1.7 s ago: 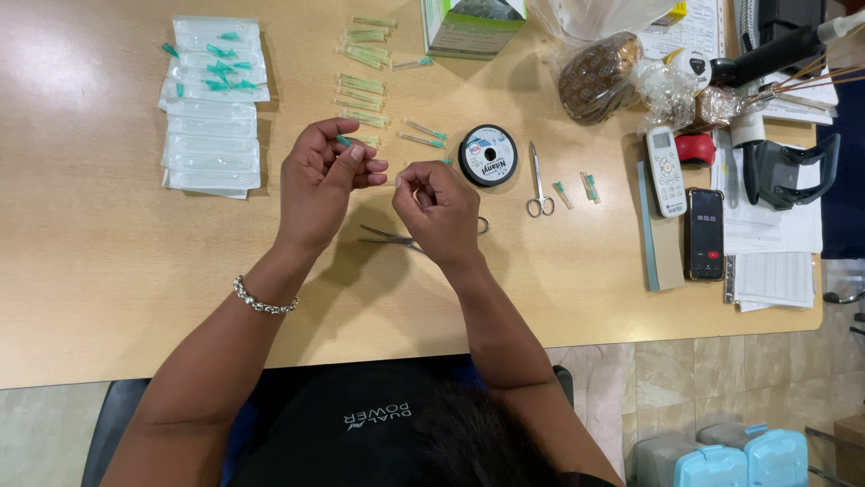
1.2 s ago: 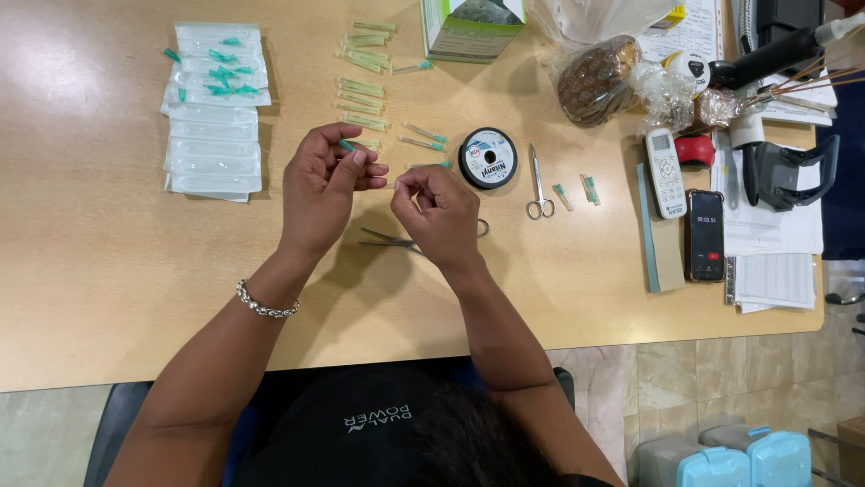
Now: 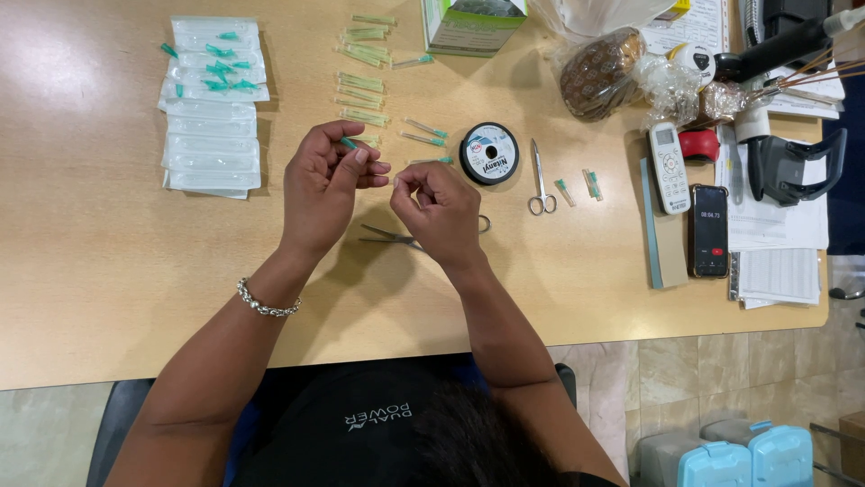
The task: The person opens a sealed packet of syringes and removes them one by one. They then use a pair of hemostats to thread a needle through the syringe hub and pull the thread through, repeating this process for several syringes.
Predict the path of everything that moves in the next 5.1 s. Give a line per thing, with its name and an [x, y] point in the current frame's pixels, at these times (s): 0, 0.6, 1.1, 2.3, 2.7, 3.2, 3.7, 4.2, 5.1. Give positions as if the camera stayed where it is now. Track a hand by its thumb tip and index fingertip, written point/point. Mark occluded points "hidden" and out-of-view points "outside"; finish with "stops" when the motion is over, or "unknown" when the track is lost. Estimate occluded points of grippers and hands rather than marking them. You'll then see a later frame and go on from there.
needle with green hub: [349, 143] [351, 145] [320, 129] [352, 146] [369, 159] [389, 173] [384, 165] [400, 179] [402, 181]
left hand: [356, 150]/[358, 131] [359, 152]/[355, 126] [331, 134]/[318, 106] [362, 155]/[333, 108] [395, 213]/[374, 129] [392, 184]/[388, 168] [387, 174]/[386, 157] [399, 187]/[402, 172] [401, 189]/[403, 174]
right hand: [400, 180]/[403, 183] [393, 176]/[397, 162] [388, 182]/[406, 156] [387, 189]/[406, 158] [390, 186]/[391, 179] [533, 126]/[526, 130] [452, 147]/[458, 133] [468, 134]/[466, 133] [409, 166]/[412, 155]

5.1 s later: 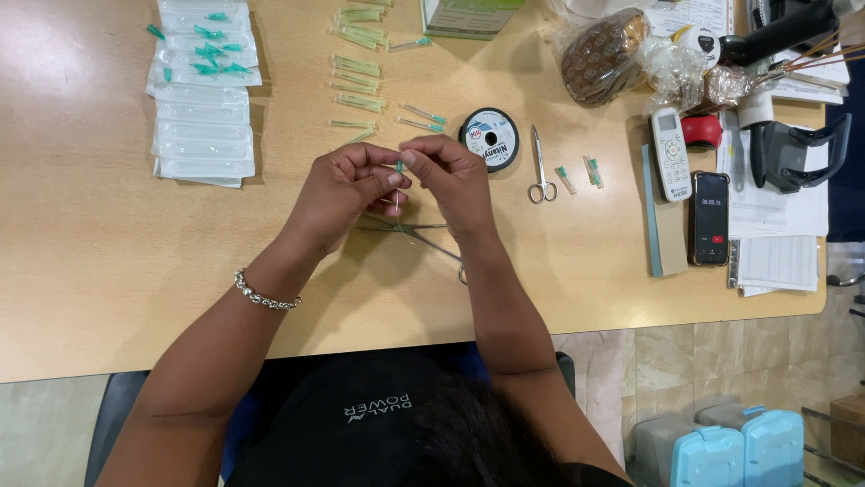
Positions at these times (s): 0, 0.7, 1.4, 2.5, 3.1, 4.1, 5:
metal hemostat forceps: [408, 229] [408, 229] [408, 229] [409, 234] [398, 246] [371, 174] [373, 175]
needle with green hub: [400, 168] [399, 167] [399, 166] [337, 120] [336, 117] [326, 99] [335, 113]
left hand: [399, 176]/[401, 160] [400, 176]/[402, 160] [398, 175]/[400, 159] [347, 125]/[339, 115] [347, 122]/[335, 115] [321, 102]/[313, 102] [344, 117]/[341, 114]
right hand: [407, 152]/[410, 141] [427, 138]/[426, 132] [416, 146]/[416, 132] [460, 288]/[453, 237] [460, 282]/[456, 251] [379, 265]/[378, 255] [362, 252]/[382, 251]

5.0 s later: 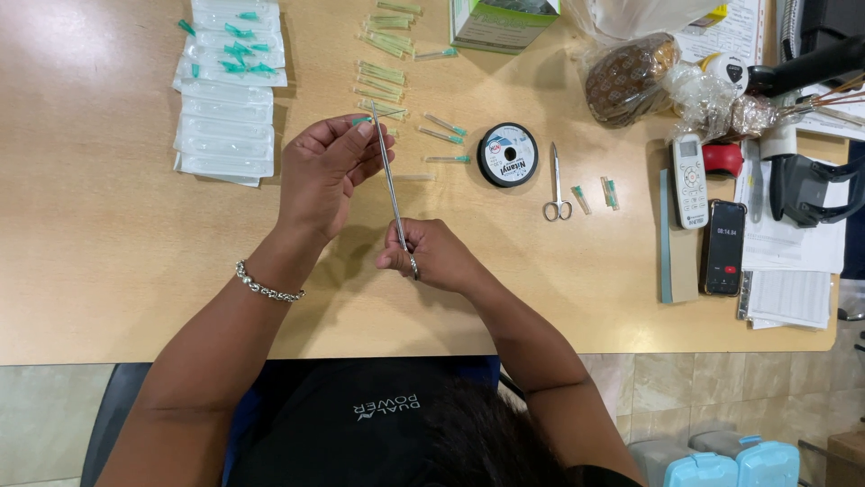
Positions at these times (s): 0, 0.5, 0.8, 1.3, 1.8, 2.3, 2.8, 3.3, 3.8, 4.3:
metal hemostat forceps: [391, 183] [390, 183] [390, 182] [389, 183] [390, 180] [383, 177] [391, 176] [398, 195] [393, 250] [400, 247]
needle with green hub: [359, 120] [366, 121] [366, 122] [366, 122] [365, 123] [365, 125] [370, 123] [343, 99] [375, 124] [405, 152]
left hand: [369, 125]/[366, 121] [363, 121]/[366, 125] [365, 122]/[367, 127] [364, 120]/[367, 126] [360, 117]/[373, 130] [360, 119]/[362, 135] [365, 118]/[375, 130] [336, 102]/[355, 103] [366, 124]/[376, 122] [397, 147]/[407, 158]
right hand: [374, 260]/[394, 260] [374, 259]/[397, 260] [376, 262]/[397, 261] [374, 259]/[397, 261] [394, 266]/[404, 273] [361, 251]/[397, 255] [383, 265]/[403, 271] [387, 289]/[425, 254] [439, 283]/[431, 244] [406, 160]/[413, 151]

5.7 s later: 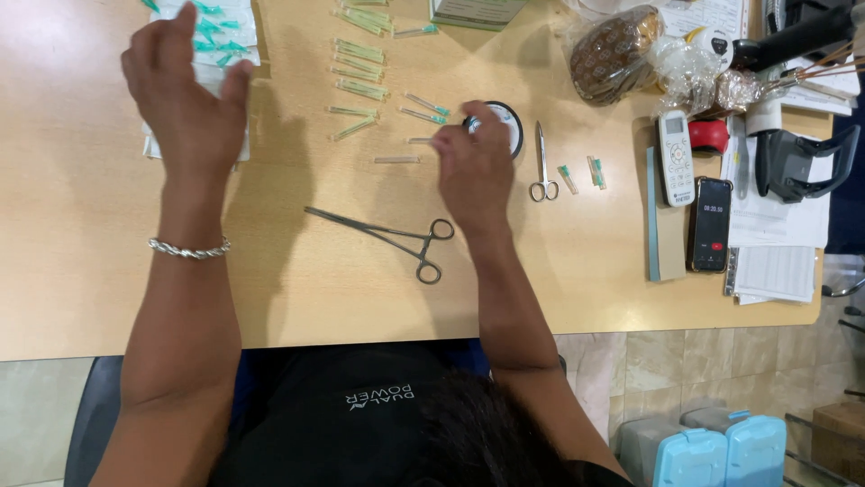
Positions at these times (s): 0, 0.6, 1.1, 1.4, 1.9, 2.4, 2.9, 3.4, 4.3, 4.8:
left hand: [248, 65]/[201, 14] [389, 157]/[380, 162] [387, 156]/[384, 153] [404, 174]/[400, 166] [407, 181]/[405, 176] [408, 184]/[407, 177] stops
right hand: [446, 140]/[442, 142] [392, 153]/[408, 165] [418, 152]/[424, 149] [414, 154]/[410, 149] [410, 162]/[411, 164] [420, 157]/[413, 157] [418, 156]/[416, 160] [414, 160]/[413, 162] [417, 158]/[419, 164] [420, 156]/[420, 162]

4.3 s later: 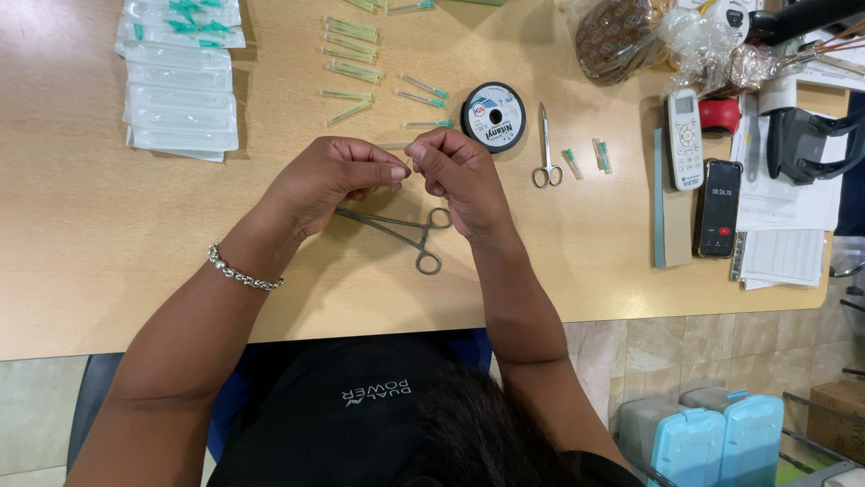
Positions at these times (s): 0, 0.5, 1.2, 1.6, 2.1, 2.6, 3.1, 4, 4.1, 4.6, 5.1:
metal hemostat forceps: [377, 222] [377, 222] [377, 222] [377, 222] [377, 222] [377, 222] [377, 222] [415, 205] [408, 192] [379, 134] [383, 137]
left hand: [405, 177]/[404, 168] [407, 177]/[406, 169] [405, 177]/[406, 168] [405, 177]/[405, 168] [405, 176]/[404, 169] [405, 178]/[404, 169] [393, 161]/[393, 155] [335, 94]/[340, 92] [341, 96]/[344, 93] [364, 114]/[367, 114] [369, 121]/[372, 121]
right hand: [414, 145]/[416, 151] [416, 143]/[417, 149] [424, 136]/[414, 143] [421, 139]/[416, 149] [413, 144]/[416, 154] [418, 141]/[419, 151] [416, 181]/[411, 172] [411, 287]/[431, 250] [403, 292]/[404, 260] [452, 202]/[367, 225] [461, 209]/[376, 231]

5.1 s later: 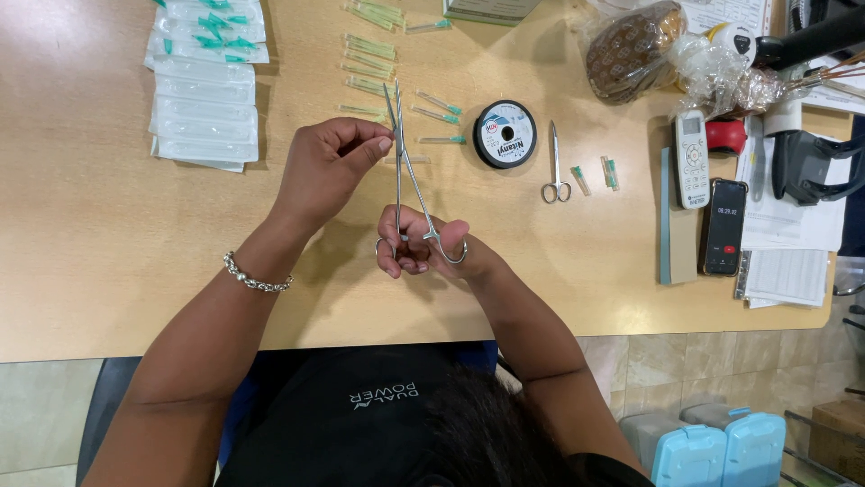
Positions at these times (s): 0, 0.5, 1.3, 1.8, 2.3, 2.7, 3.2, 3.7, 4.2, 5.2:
right hand: [476, 227]/[391, 244] [472, 225]/[399, 247] [483, 226]/[407, 251] [460, 233]/[413, 254] [456, 227]/[418, 253] [483, 228]/[397, 254] [485, 232]/[392, 257] [485, 225]/[403, 257] [479, 222]/[408, 257] [477, 218]/[413, 256]

